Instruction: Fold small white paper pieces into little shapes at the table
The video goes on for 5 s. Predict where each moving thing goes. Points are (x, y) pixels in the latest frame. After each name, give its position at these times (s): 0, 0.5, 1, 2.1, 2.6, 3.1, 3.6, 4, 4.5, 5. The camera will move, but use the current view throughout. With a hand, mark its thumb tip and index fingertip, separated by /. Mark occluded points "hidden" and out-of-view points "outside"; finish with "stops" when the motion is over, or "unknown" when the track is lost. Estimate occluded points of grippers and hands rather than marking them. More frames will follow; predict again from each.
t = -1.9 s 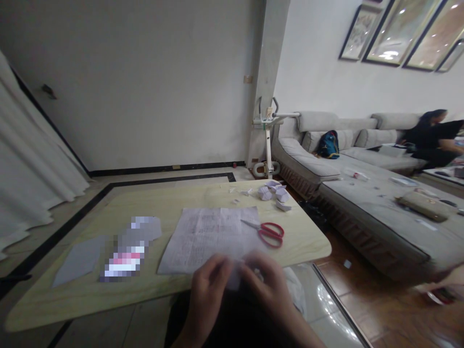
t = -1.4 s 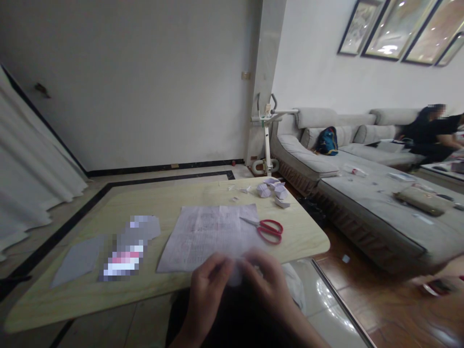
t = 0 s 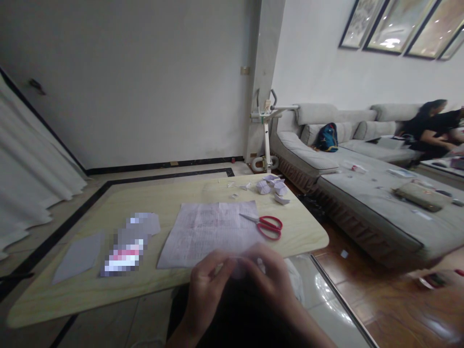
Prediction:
small white paper piece: (238, 267) (240, 270) (240, 272) (239, 274) (228, 261) (241, 249) (242, 260) stops
left hand: (233, 257)/(238, 266) (233, 261)/(236, 268) (233, 260)/(236, 268) (239, 264)/(243, 270) (229, 256)/(226, 264) (236, 257)/(236, 269) (237, 262)/(240, 275) (236, 262)/(238, 279) (240, 265)/(242, 282) (245, 266)/(244, 282)
right hand: (243, 258)/(241, 267) (244, 262)/(242, 271) (245, 262)/(246, 274) (241, 260)/(244, 267) (238, 269)/(243, 274) (244, 255)/(252, 266) (241, 261)/(242, 271) (242, 261)/(244, 279) (245, 261)/(246, 279) (246, 258)/(250, 277)

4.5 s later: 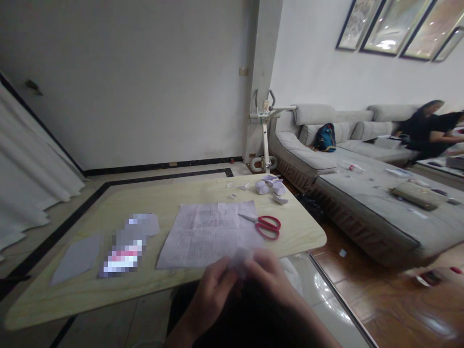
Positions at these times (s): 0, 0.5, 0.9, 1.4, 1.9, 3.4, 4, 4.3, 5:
left hand: (238, 265)/(241, 281) (244, 265)/(243, 281) (242, 266)/(241, 281) (236, 263)/(235, 281) (230, 254)/(230, 267) (227, 252)/(231, 256) (231, 256)/(235, 259) (230, 256)/(233, 264) (231, 253)/(236, 255)
right hand: (243, 260)/(244, 278) (244, 258)/(248, 277) (245, 254)/(251, 271) (246, 252)/(252, 265) (244, 250)/(252, 266) (245, 250)/(253, 265) (242, 252)/(243, 263) (243, 250)/(246, 262) (239, 260)/(233, 259)

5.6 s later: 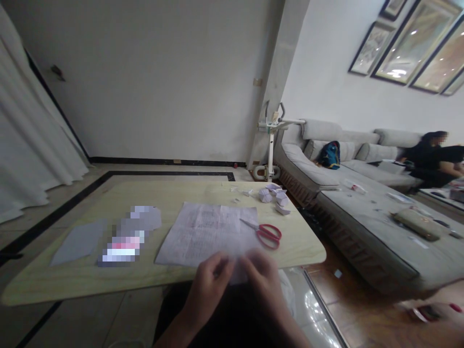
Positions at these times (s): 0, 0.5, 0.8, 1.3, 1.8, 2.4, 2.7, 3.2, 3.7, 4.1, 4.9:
small white paper piece: (239, 269) (237, 278) (236, 279) (227, 266) (230, 262) (237, 262) (237, 262) (233, 265) (236, 265) (234, 264) (231, 263)
left hand: (233, 259)/(233, 272) (233, 265)/(230, 284) (232, 265)/(230, 284) (221, 256)/(220, 271) (222, 253)/(220, 267) (229, 256)/(233, 265) (227, 256)/(231, 271) (228, 255)/(232, 269) (228, 258)/(233, 267) (229, 257)/(233, 260) (223, 255)/(227, 260)
right hand: (241, 257)/(246, 269) (241, 262)/(247, 276) (242, 262)/(246, 280) (234, 265)/(239, 285) (236, 266)/(240, 267) (230, 273)/(233, 253) (233, 268)/(234, 257) (239, 259)/(237, 261) (231, 269)/(230, 257) (230, 268)/(226, 254) (236, 263)/(230, 254)

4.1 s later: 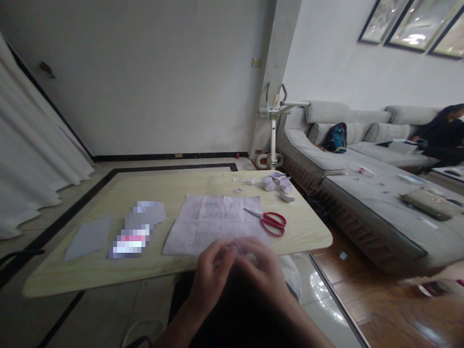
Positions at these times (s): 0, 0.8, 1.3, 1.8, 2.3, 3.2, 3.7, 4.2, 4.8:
left hand: (233, 246)/(238, 249) (228, 245)/(232, 249) (227, 245)/(227, 238) (233, 246)/(233, 257) (230, 243)/(227, 259) (232, 243)/(231, 253) (229, 243)/(230, 252) (226, 241)/(220, 257) (230, 242)/(225, 257)
right hand: (235, 257)/(231, 244) (241, 252)/(235, 244) (247, 245)/(245, 249) (247, 243)/(247, 244) (245, 244)/(246, 247) (243, 245)/(249, 261) (243, 245)/(248, 259) (244, 245)/(249, 259) (246, 243)/(249, 252)

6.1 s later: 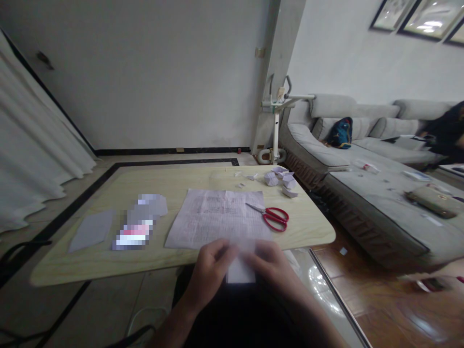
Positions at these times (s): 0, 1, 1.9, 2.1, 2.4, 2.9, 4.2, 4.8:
small white paper piece: (241, 263) (247, 248) (247, 251) (247, 252) (247, 252) (245, 255) (240, 263) (240, 261)
left hand: (238, 245)/(233, 261) (240, 247)/(238, 262) (239, 247)/(235, 264) (238, 247)/(234, 264) (238, 247)/(235, 265) (237, 243)/(239, 244) (241, 244)/(244, 249) (239, 242)/(241, 248)
right hand: (243, 252)/(240, 259) (248, 241)/(249, 253) (246, 243)/(250, 256) (245, 242)/(250, 256) (246, 244)/(249, 258) (242, 246)/(248, 263) (241, 256)/(250, 271) (247, 244)/(258, 263)

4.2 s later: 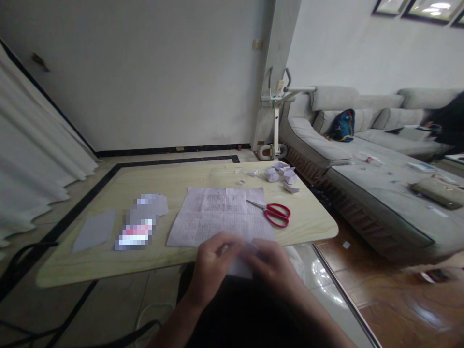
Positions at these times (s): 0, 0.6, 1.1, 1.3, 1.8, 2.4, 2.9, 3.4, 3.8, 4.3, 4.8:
small white paper piece: (241, 260) (242, 259) (245, 258) (237, 249) (237, 244) (237, 244) (237, 247) (242, 241) (242, 245) (242, 242) (244, 247)
left hand: (242, 241)/(245, 246) (240, 239)/(242, 245) (241, 236)/(241, 245) (233, 229)/(234, 237) (231, 228)/(232, 233) (231, 228)/(232, 232) (232, 229)/(233, 234) (237, 233)/(237, 234) (229, 231)/(237, 234) (239, 237)/(241, 236) (242, 240)/(243, 255)
right hand: (242, 253)/(252, 268) (248, 241)/(260, 260) (253, 235)/(262, 255) (245, 240)/(253, 258) (240, 248)/(242, 262) (238, 248)/(249, 262) (245, 241)/(253, 259) (250, 233)/(256, 249) (252, 238)/(253, 241) (248, 238)/(248, 244) (248, 238)/(251, 248)

